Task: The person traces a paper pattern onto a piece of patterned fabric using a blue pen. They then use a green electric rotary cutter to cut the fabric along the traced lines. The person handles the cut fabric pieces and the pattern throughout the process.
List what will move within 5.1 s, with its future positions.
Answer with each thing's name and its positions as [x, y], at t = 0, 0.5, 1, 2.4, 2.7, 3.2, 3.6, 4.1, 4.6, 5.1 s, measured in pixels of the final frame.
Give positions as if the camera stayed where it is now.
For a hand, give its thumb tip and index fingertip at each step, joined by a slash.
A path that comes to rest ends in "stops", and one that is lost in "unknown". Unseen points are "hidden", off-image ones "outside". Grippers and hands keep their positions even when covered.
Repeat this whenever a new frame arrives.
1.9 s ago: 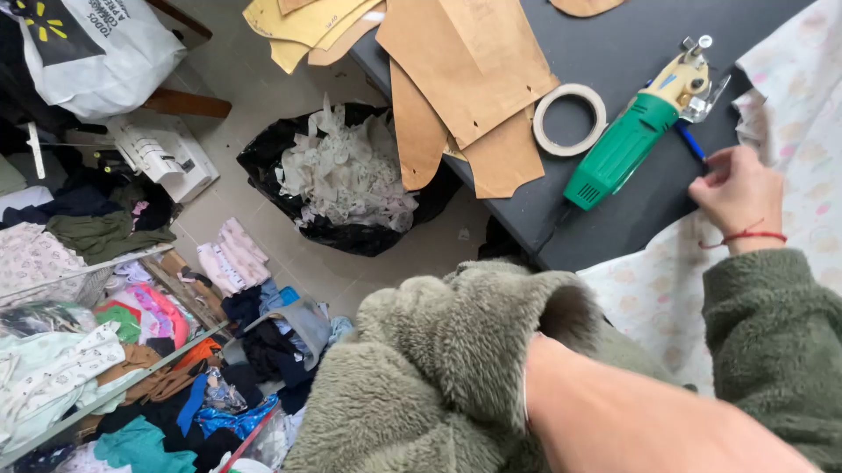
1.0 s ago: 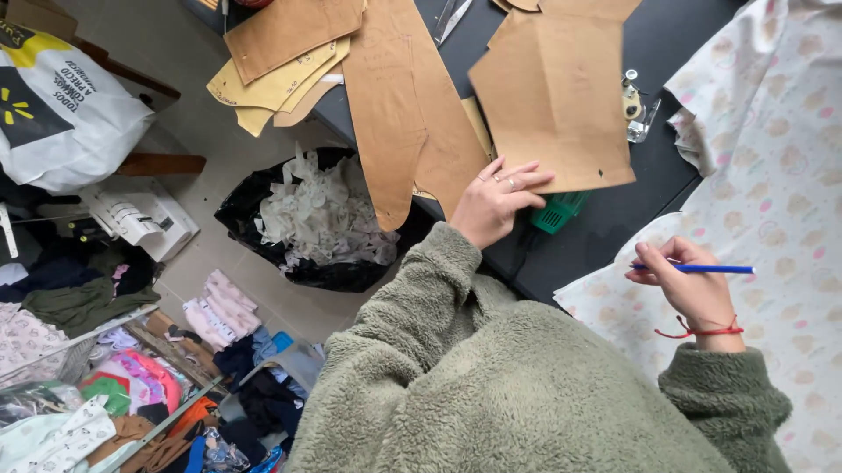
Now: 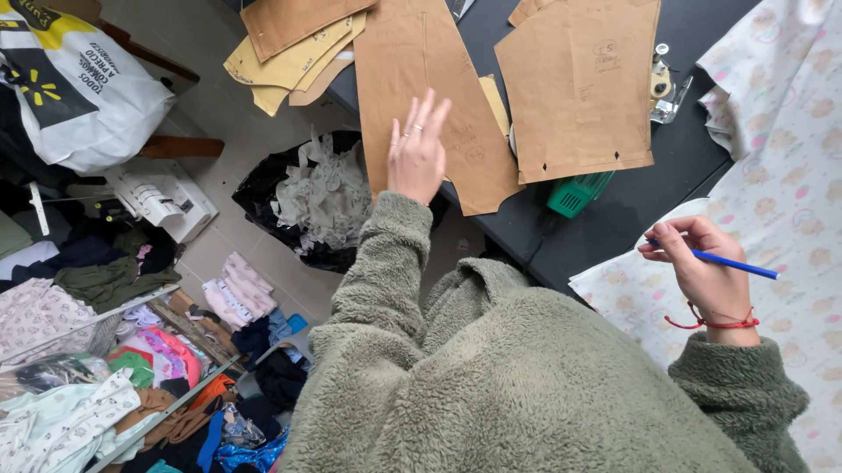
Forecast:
blue pen: [714, 259] [717, 265] [715, 270] hidden outside outside [822, 428] [811, 420] [815, 418] [710, 310]
large brown paper bodysuit pattern: [460, 112] [463, 103] [468, 108] [786, 255] [797, 290] [790, 327] [772, 323] [774, 319] [736, 297] [804, 314]
white patterned fabric: [770, 217] [770, 217] [770, 217] [770, 217] [770, 217] [770, 217] [770, 217] [770, 217] outside outside
left hand: [438, 143]/[442, 101] [490, 210]/[495, 191] [491, 212]/[494, 188] outside outside [725, 260]/[713, 236] [676, 232]/[669, 214] [675, 233]/[674, 218] [618, 334]/[628, 320] [613, 306]/[622, 305]
right hand: [664, 227]/[658, 229] [667, 232]/[660, 233] [664, 238]/[658, 239] outside outside [829, 397]/outside [810, 399]/outside [803, 394]/outside [805, 393]/[840, 399] [680, 301]/[707, 269]

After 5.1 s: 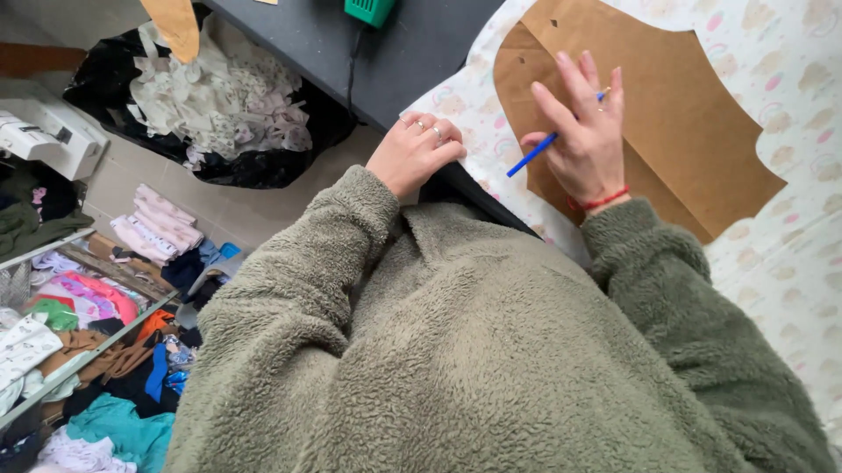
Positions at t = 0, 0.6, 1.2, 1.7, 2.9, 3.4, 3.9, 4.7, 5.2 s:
blue pen: [553, 138] [573, 97] [574, 153] [677, 265] [490, 94] [465, 15] [477, 22] [595, 3] [695, 65]
large brown paper bodysuit pattern: [638, 116] [631, 115] [623, 125] [587, 134] [574, 122] stops
white patterned fabric: [750, 171] [713, 100] [751, 146] [701, 258] stops
left hand: [448, 155]/[457, 152] [534, 174]/[548, 179] [470, 112]/[487, 107] [518, 145]/[552, 123] [545, 179]/[546, 157] [550, 184]/[554, 146] [551, 204]/[562, 153] [545, 205]/[566, 145] [544, 218]/[565, 146]
right hand: [522, 136]/[543, 86] [519, 124]/[526, 86] [553, 112]/[556, 82] [681, 235]/[692, 238] [478, 127]/[475, 116] [450, 43]/[454, 31] [457, 46]/[457, 36] outside [662, 53]/[676, 54]

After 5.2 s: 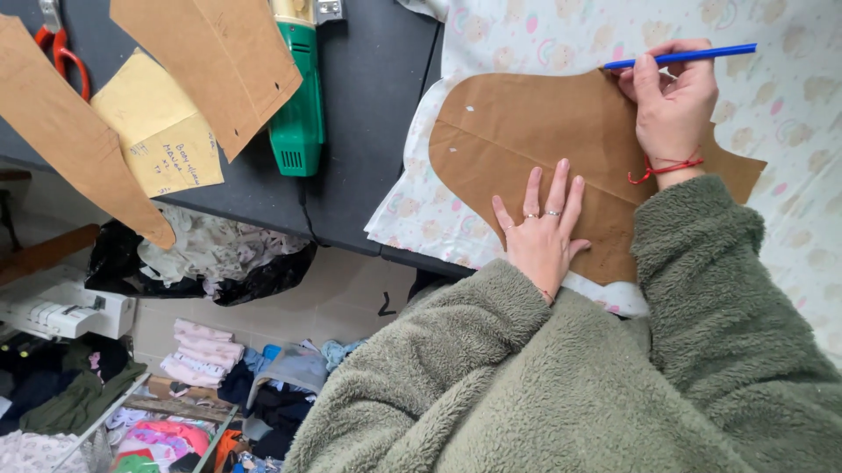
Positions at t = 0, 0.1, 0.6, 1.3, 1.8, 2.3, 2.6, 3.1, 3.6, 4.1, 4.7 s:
blue pen: [679, 56] [679, 61] [738, 126] [809, 175] [829, 234] outside [839, 292] [821, 312] [797, 357] [792, 361] [715, 302]
left hand: [587, 248]/[579, 178] [585, 249]/[579, 179] [581, 251]/[585, 184] [585, 247]/[587, 190] [662, 235]/[698, 191] [677, 242]/[722, 216] [668, 256]/[713, 217] [661, 287]/[740, 211] [654, 286]/[741, 210] [652, 274]/[720, 217] [600, 281]/[642, 247]
right hand: [639, 57]/[653, 52] [640, 61]/[656, 57] [684, 114]/[694, 108] [738, 152]/[742, 150] [750, 202]/[752, 200] [768, 234]/[777, 227] [756, 255]/[763, 250] [725, 280]/[740, 274] [709, 327]/[722, 319] [707, 329]/[722, 319] [641, 285]/[642, 277]

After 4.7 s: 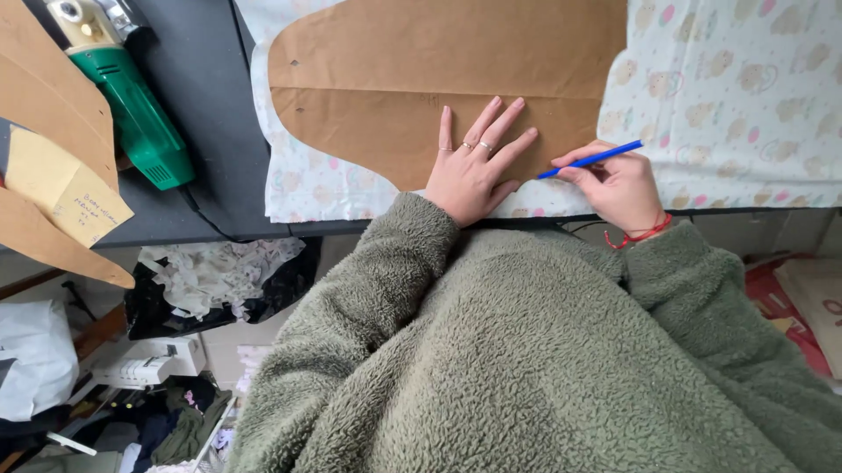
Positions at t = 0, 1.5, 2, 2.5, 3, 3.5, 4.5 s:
blue pen: [591, 159] [692, 66] [686, 127] stops
green electric rotary cutter: [118, 84] [118, 84] [118, 84] [118, 84] [160, 79] [290, 142] [590, 311]
large brown paper bodysuit pattern: [447, 81] [447, 81] [442, 85] [77, 61] outside outside hidden
white patterned fabric: [645, 99] [645, 99] [645, 99] [645, 99] [645, 99] [645, 99] [543, 147]
left hand: [516, 187]/[534, 131] [314, 172]/[285, 152] [279, 132]/[276, 130] outside outside [58, 194]/[44, 179] [579, 226]/[579, 215]
right hand: [560, 173]/[559, 164] [656, 97]/[663, 112] [560, 97]/[568, 81] [386, 124]/[389, 113] [130, 165]/[127, 74] [265, 206]/[289, 119] [576, 313]/[591, 297]

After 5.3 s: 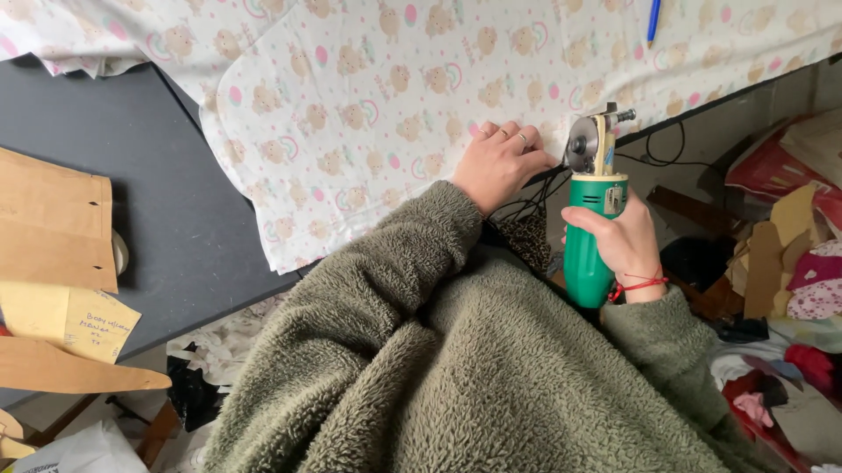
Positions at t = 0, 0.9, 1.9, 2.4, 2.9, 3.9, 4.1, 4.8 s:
green electric rotary cutter: [595, 208] [590, 180] [534, 167] [493, 152] [466, 134] [502, 49] [498, 5] outside
white patterned fabric: [434, 99] [415, 94] [386, 110] [378, 108] [379, 109] [393, 73] [394, 71] [401, 55]
left hand: [539, 170]/[545, 164] [527, 176]/[520, 167] [478, 160]/[486, 151] [472, 139]/[476, 136] [462, 88]/[444, 36] [462, 74]/[461, 37] [466, 65]/[465, 31] [461, 49]/[455, 21]
right hand: [568, 211]/[582, 199] [580, 185]/[584, 166] [532, 179]/[544, 150] [502, 159]/[512, 146] [484, 143]/[493, 136] [525, 75]/[533, 54] [524, 37]/[532, 22] outside

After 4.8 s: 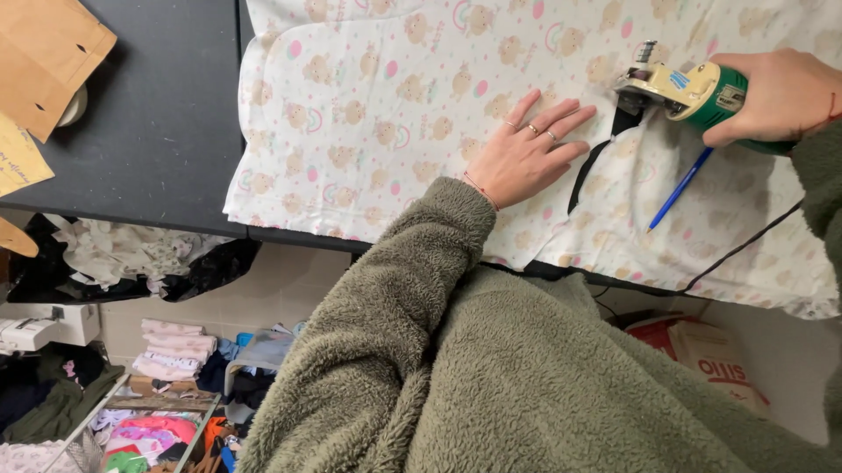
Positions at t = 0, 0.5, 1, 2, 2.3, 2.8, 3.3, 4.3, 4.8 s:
green electric rotary cutter: [704, 97] [670, 88] [639, 96] [634, 49] [602, 36] [562, 19] outside outside outside
white patterned fabric: [513, 131] [504, 127] [498, 124] [501, 134] [499, 130] [488, 123] [522, 130] [493, 131] [484, 130]
left hand: [565, 165]/[578, 147] [565, 164]/[575, 147] [567, 165]/[578, 146] [520, 119]/[532, 89] [519, 116]/[531, 87] [513, 116]/[528, 88] [462, 94]/[459, 54] [445, 89]/[451, 60] [439, 93]/[444, 67]
right hand: [712, 143]/[711, 77] [673, 132]/[672, 68] [624, 134]/[640, 93] [649, 90]/[641, 26] [613, 83]/[605, 21] [567, 63]/[566, 6] [625, 4]/outside [527, 17]/outside [472, 21]/outside

